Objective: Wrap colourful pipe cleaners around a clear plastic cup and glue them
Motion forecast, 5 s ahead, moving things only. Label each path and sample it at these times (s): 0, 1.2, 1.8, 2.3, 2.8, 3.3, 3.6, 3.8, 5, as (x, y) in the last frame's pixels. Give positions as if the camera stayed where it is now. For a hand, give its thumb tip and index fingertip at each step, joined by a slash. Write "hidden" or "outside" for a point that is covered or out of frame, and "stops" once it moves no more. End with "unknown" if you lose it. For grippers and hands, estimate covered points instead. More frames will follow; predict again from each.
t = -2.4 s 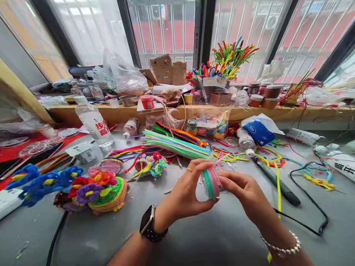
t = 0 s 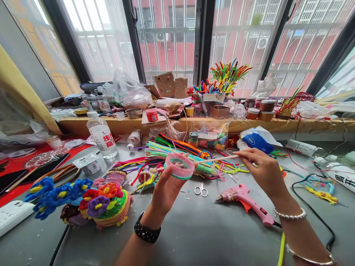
clear plastic cup wrapped in pink and teal pipe cleaners: (180, 166) (195, 176) (211, 190) (206, 186) (204, 184) (205, 185) (205, 185) (205, 185) (205, 188)
pale pink pipe cleaner: (225, 158) (231, 160) (230, 180) (223, 180) (222, 181) (223, 182) stops
left hand: (172, 162)/(180, 152) (206, 184)/(192, 161) (220, 207)/(211, 173) (209, 184)/(207, 169) (207, 184)/(204, 167) (209, 184)/(205, 169) (208, 183)/(206, 170) (208, 183)/(206, 170) (211, 188)/(208, 173)
right hand: (242, 156)/(235, 154) (227, 173)/(224, 170) (216, 187)/(215, 194) (212, 190)/(209, 195) (212, 191)/(210, 202) (212, 190)/(210, 200) (212, 189)/(209, 198) (213, 190)/(210, 199) (212, 193)/(207, 200)

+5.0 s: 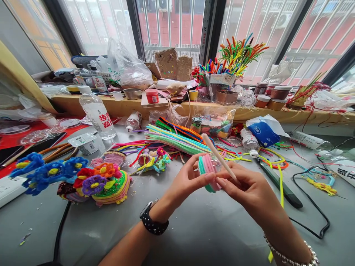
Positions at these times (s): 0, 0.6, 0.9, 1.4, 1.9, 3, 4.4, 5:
clear plastic cup wrapped in pink and teal pipe cleaners: (209, 174) (210, 175) (208, 173) (183, 150) (180, 149) (163, 146) (164, 147) (166, 146)
pale pink pipe cleaner: (230, 171) (233, 172) (233, 173) (260, 130) (232, 151) hidden hidden hidden
bundle of pastel green and blue pipe cleaners: (180, 140) (180, 140) (180, 140) (180, 140) (180, 140) (180, 132) (183, 137) (180, 138)
left hand: (216, 174)/(212, 158) (216, 173)/(213, 161) (214, 171)/(210, 158) (180, 146)/(183, 139) (177, 143)/(180, 136) (164, 141)/(160, 135) (164, 141)/(161, 142) (165, 142)/(164, 142)
right hand: (217, 179)/(210, 185) (218, 180)/(213, 188) (218, 178)/(211, 184) (256, 133)/(251, 140) (218, 149)/(217, 142) (207, 139)/(207, 132) (203, 133)/(203, 130) (202, 151)/(198, 147)

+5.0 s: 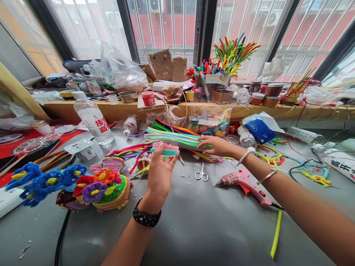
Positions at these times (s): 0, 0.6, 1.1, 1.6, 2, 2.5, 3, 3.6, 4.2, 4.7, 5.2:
clear plastic cup wrapped in pink and teal pipe cleaners: (165, 149) (170, 151) (181, 153) (187, 155) (194, 160) (197, 163) (197, 165) (200, 167) (202, 166) (210, 178) (216, 206)
yellow pipe cleaner: (279, 218) (284, 207) (288, 225) hidden hidden (220, 162) (223, 163) (228, 171) (236, 167) (245, 176) (252, 207)
left hand: (164, 145)/(163, 145) (169, 146)/(168, 146) (181, 149)/(181, 143) (186, 152)/(188, 147) (197, 159)/(198, 151) (201, 161)/(201, 155) (203, 162)/(200, 155) (209, 167)/(199, 154) (205, 165)/(209, 159) (201, 179)/(217, 159) (206, 216)/(238, 186)
right hand: (201, 152)/(197, 148) (291, 223)/(275, 230) (279, 254)/outside (295, 171)/(284, 160) (232, 170)/(227, 166) (230, 172)/(223, 167) (226, 172)/(219, 167) (219, 173)/(217, 172) (227, 174)/(226, 176) (235, 188)/(238, 188) (243, 217)/(249, 211)

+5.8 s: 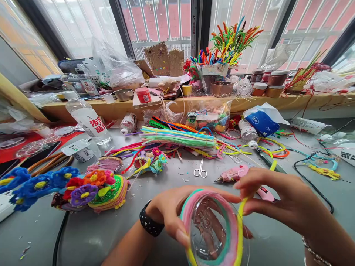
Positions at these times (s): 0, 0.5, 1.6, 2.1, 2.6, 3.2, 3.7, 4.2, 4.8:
clear plastic cup wrapped in pink and teal pipe cleaners: (212, 228) (214, 228) (219, 219) (220, 220) (220, 212) (210, 181) (200, 171) (196, 166) (194, 165)
yellow pipe cleaner: (241, 211) (242, 204) (229, 183) (232, 185) (228, 172) (257, 177) (229, 203) (226, 186) (213, 174)
left hand: (187, 252)/(244, 204) (193, 243)/(242, 213) (215, 235)/(243, 222) (212, 260)/(246, 221) (220, 248)/(230, 200) (217, 197)/(212, 171) (212, 185)/(199, 161) (211, 174)/(199, 160) (199, 164)/(202, 153)
right hand: (241, 210)/(240, 195) (242, 206)/(240, 191) (230, 180)/(215, 178) (228, 182)/(226, 179) (226, 181)/(236, 180) (221, 172)/(215, 169) (214, 183)/(205, 178) (215, 183)/(209, 177) (220, 181)/(217, 179)

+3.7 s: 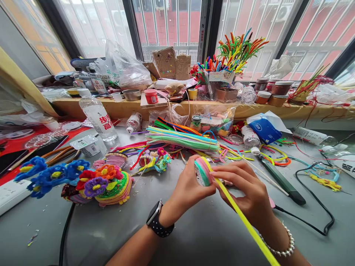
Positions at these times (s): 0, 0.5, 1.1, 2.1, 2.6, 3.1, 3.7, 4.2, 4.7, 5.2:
clear plastic cup wrapped in pink and teal pipe cleaners: (204, 171) (201, 167) (200, 165) (203, 166) (204, 167) (205, 169) (211, 185) (213, 197) (215, 185) (214, 186)
yellow pipe cleaner: (233, 203) (230, 187) (218, 175) (214, 169) (209, 167) (209, 171) (215, 192) (213, 208) (217, 188) (218, 188)
left hand: (216, 186)/(204, 163) (216, 175)/(204, 162) (206, 164)/(208, 155) (206, 164)/(212, 155) (205, 162)/(214, 160) (204, 163)/(216, 164) (205, 173)/(223, 187) (209, 191)/(228, 196) (203, 168)/(231, 189) (205, 168)/(232, 191)
right hand: (219, 184)/(211, 178) (220, 183)/(215, 177) (225, 182)/(223, 179) (226, 178)/(221, 172) (226, 180)/(216, 173) (221, 178)/(220, 164) (226, 201)/(224, 200) (229, 229)/(224, 217) (229, 195)/(230, 200) (230, 198)/(228, 201)

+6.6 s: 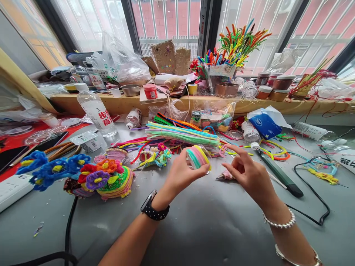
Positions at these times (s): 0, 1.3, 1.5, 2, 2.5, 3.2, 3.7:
clear plastic cup wrapped in pink and teal pipe cleaners: (198, 159) (183, 157) (179, 155) (191, 161) (200, 158) (204, 159) (205, 161)
yellow pipe cleaner: (203, 155) (183, 161) (179, 157) (192, 165) (205, 154) (226, 143) (249, 135)
left hand: (210, 165)/(200, 156) (199, 162)/(174, 141) (192, 158)/(169, 143) (208, 167)/(185, 144) (209, 158)/(203, 148) (206, 155)/(212, 151) (216, 175)/(211, 148)
right hand: (224, 163)/(226, 146) (220, 170)/(220, 144) (220, 170)/(220, 144) (206, 185)/(211, 152) (218, 167)/(212, 152) (239, 155)/(230, 156) (261, 140)/(256, 147)

